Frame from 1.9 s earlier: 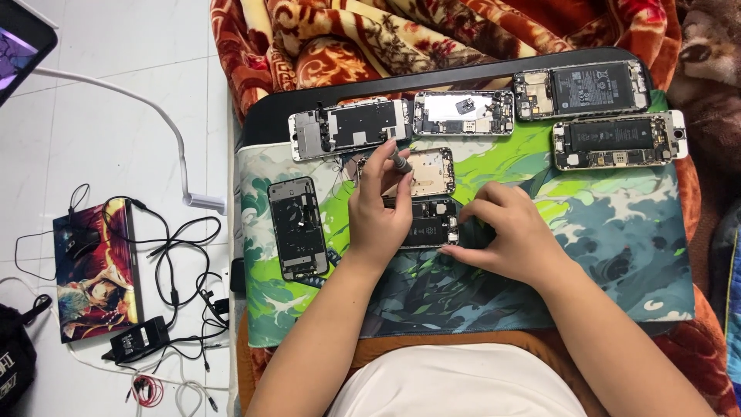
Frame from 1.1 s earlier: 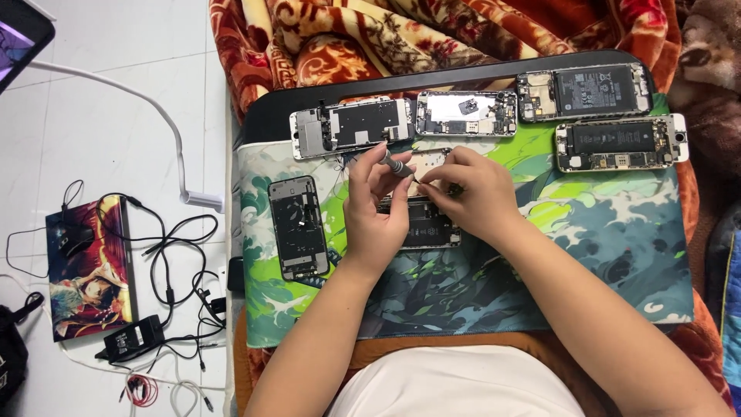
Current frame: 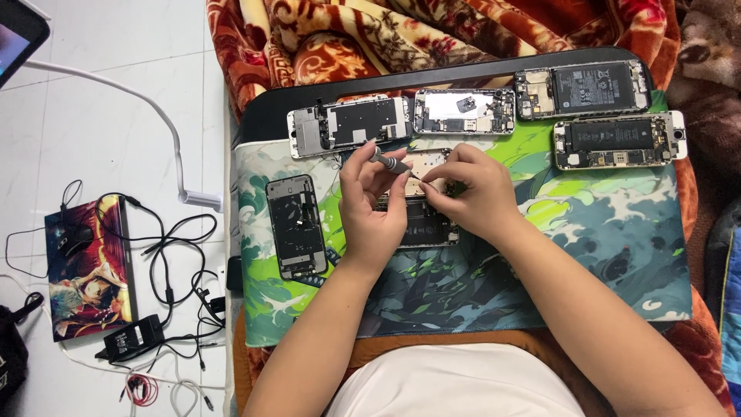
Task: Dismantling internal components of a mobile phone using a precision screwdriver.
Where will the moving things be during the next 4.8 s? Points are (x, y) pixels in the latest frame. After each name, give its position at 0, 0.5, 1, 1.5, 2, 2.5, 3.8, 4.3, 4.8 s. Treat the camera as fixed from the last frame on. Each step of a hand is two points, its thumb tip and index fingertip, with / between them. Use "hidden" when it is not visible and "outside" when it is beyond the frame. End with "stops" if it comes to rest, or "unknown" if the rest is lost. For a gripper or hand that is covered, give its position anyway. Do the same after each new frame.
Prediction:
gray precision screwdriver: (390, 163) (398, 165) (397, 167) (440, 198) (442, 196) (456, 205) (445, 203) stops
left hand: (407, 177)/(373, 143) (412, 180)/(382, 144) (412, 183)/(382, 146) (446, 214)/(437, 179) (446, 210)/(438, 174) (459, 215)/(461, 185) (454, 208)/(446, 180) (461, 216)/(466, 195) (454, 209)/(451, 184)
right hand: (428, 187)/(428, 181) (426, 187)/(429, 184) (426, 200)/(434, 181) (449, 250)/(465, 209) (447, 248)/(465, 209) (449, 246)/(464, 208) (459, 220)/(462, 215) (458, 219)/(463, 218) (449, 253)/(465, 216)

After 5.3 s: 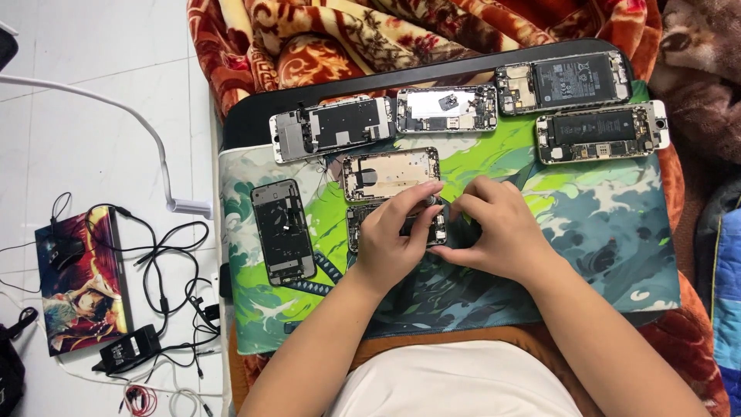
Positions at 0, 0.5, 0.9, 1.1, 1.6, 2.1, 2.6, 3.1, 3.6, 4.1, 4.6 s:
gray precision screwdriver: (432, 199) (432, 201) (436, 202) (437, 203) (440, 206) (419, 191) (400, 178) (381, 165) (376, 159) (393, 173) (424, 197)
left hand: (436, 205)/(435, 181) (436, 206)/(435, 181) (441, 209)/(443, 187) (453, 211)/(454, 208) (443, 209)/(451, 210) (448, 209)/(452, 212) (451, 217)/(459, 184) (393, 180)/(370, 144) (387, 172)/(367, 139) (406, 184)/(384, 152) (434, 204)/(425, 177)
right hand: (435, 249)/(454, 221) (437, 247)/(453, 219) (437, 247)/(455, 219) (437, 245)/(458, 219) (437, 246)/(454, 217) (438, 244)/(456, 217) (436, 243)/(453, 216) (434, 242)/(451, 217) (437, 233)/(450, 215) (443, 219)/(448, 206) (445, 209)/(445, 206)

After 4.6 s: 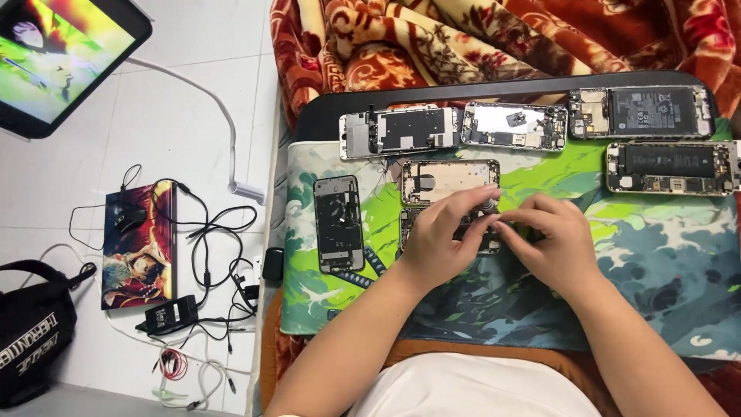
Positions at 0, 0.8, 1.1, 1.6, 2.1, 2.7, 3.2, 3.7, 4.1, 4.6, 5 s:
gray precision screwdriver: (489, 205) (495, 212) (494, 211) (492, 209) (478, 200) (493, 213) (498, 223) stops
left hand: (497, 214)/(495, 185) (500, 215)/(509, 191) (503, 218)/(519, 198) (502, 217)/(501, 188) (487, 216)/(476, 176) (496, 227)/(500, 192) (499, 233)/(509, 202) (497, 232)/(499, 200) stops
right hand: (501, 222)/(502, 219) (501, 224)/(505, 220) (503, 225)/(507, 223) (499, 231)/(506, 218) (488, 259)/(511, 234) (489, 256)/(511, 240) (489, 253)/(511, 236) (503, 239)/(504, 236) (501, 241)/(503, 238) (500, 239)/(504, 238) (499, 243)/(506, 233)

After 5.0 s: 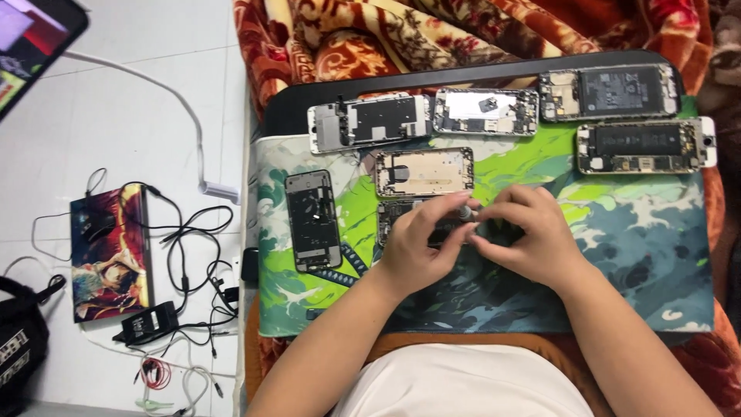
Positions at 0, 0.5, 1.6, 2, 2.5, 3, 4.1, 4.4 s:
gray precision screwdriver: (464, 211) (465, 213) hidden hidden (418, 181) (423, 176) stops
left hand: (474, 222)/(471, 190) (470, 222)/(475, 194) (481, 229)/(491, 229) (479, 228)/(490, 228) (414, 185)/(413, 175) (424, 171)/(419, 160) stops
right hand: (473, 233)/(480, 221) (465, 249)/(487, 232) (468, 240)/(486, 228) (468, 239)/(485, 226) (462, 242)/(480, 230) stops

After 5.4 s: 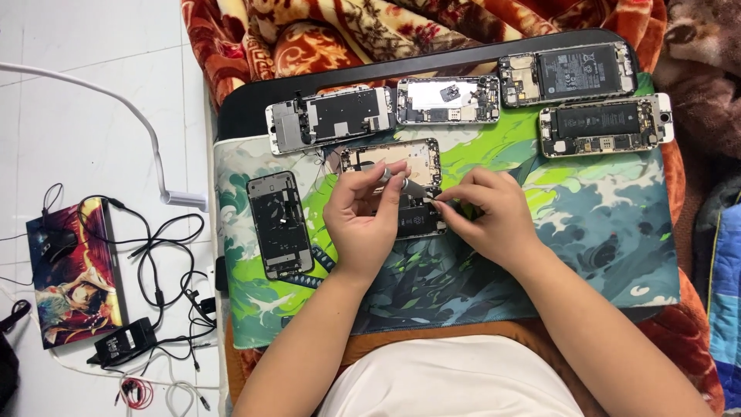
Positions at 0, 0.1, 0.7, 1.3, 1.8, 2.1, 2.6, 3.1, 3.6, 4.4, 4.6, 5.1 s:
gray precision screwdriver: (405, 184) (406, 185) (409, 188) (408, 187) (408, 187) (409, 187) (374, 186) (377, 186) (382, 186) hidden hidden hidden
left hand: (405, 179)/(390, 167) (408, 180)/(395, 168) (411, 185)/(401, 172) (409, 185)/(399, 171) (408, 184)/(396, 169) (409, 184)/(397, 170) (373, 181)/(365, 171) (377, 179)/(370, 169) (381, 182)/(381, 175) (389, 186)/(391, 183) (400, 184)/(390, 185) (398, 177)/(394, 180)
right hand: (442, 201)/(440, 198) (440, 203)/(441, 200) (441, 204)/(443, 204) (438, 207)/(441, 201) (441, 206)/(443, 203) (440, 207)/(442, 203) (433, 236)/(450, 214) stops

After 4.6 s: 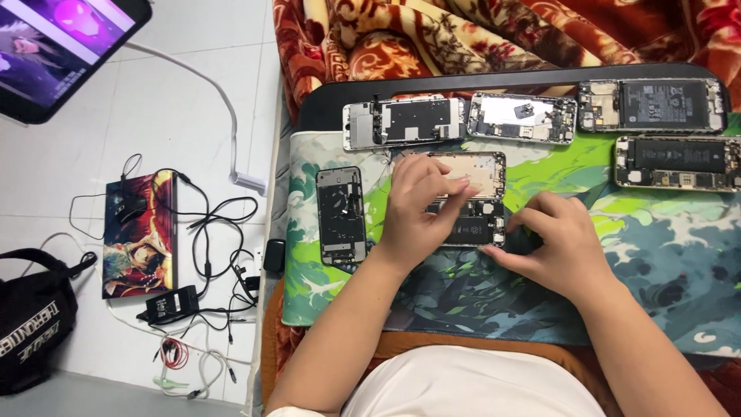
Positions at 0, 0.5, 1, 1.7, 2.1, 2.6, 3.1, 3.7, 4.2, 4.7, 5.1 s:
gray precision screwdriver: hidden hidden hidden (468, 175) (471, 185) (470, 185) (419, 164) (423, 163) (429, 162) (426, 161) (439, 168)
left hand: (473, 191)/(464, 190) (470, 185)/(469, 186) (469, 184)/(469, 185) (470, 187)/(474, 151) (487, 203)/(458, 158) (486, 202)/(453, 160) (437, 175)/(389, 141) (445, 174)/(398, 141) (449, 176)/(406, 140) (446, 174)/(402, 139) (459, 182)/(419, 144)
right hand: (491, 249)/(510, 233) (489, 249)/(512, 234) (490, 248)/(512, 233) (487, 250)/(510, 235) (495, 226)/(503, 216) (502, 218)/(502, 214) (505, 217)/(503, 213) (491, 205)/(491, 200) (465, 192)/(466, 186) (471, 194)/(471, 188) (471, 193)/(472, 189)

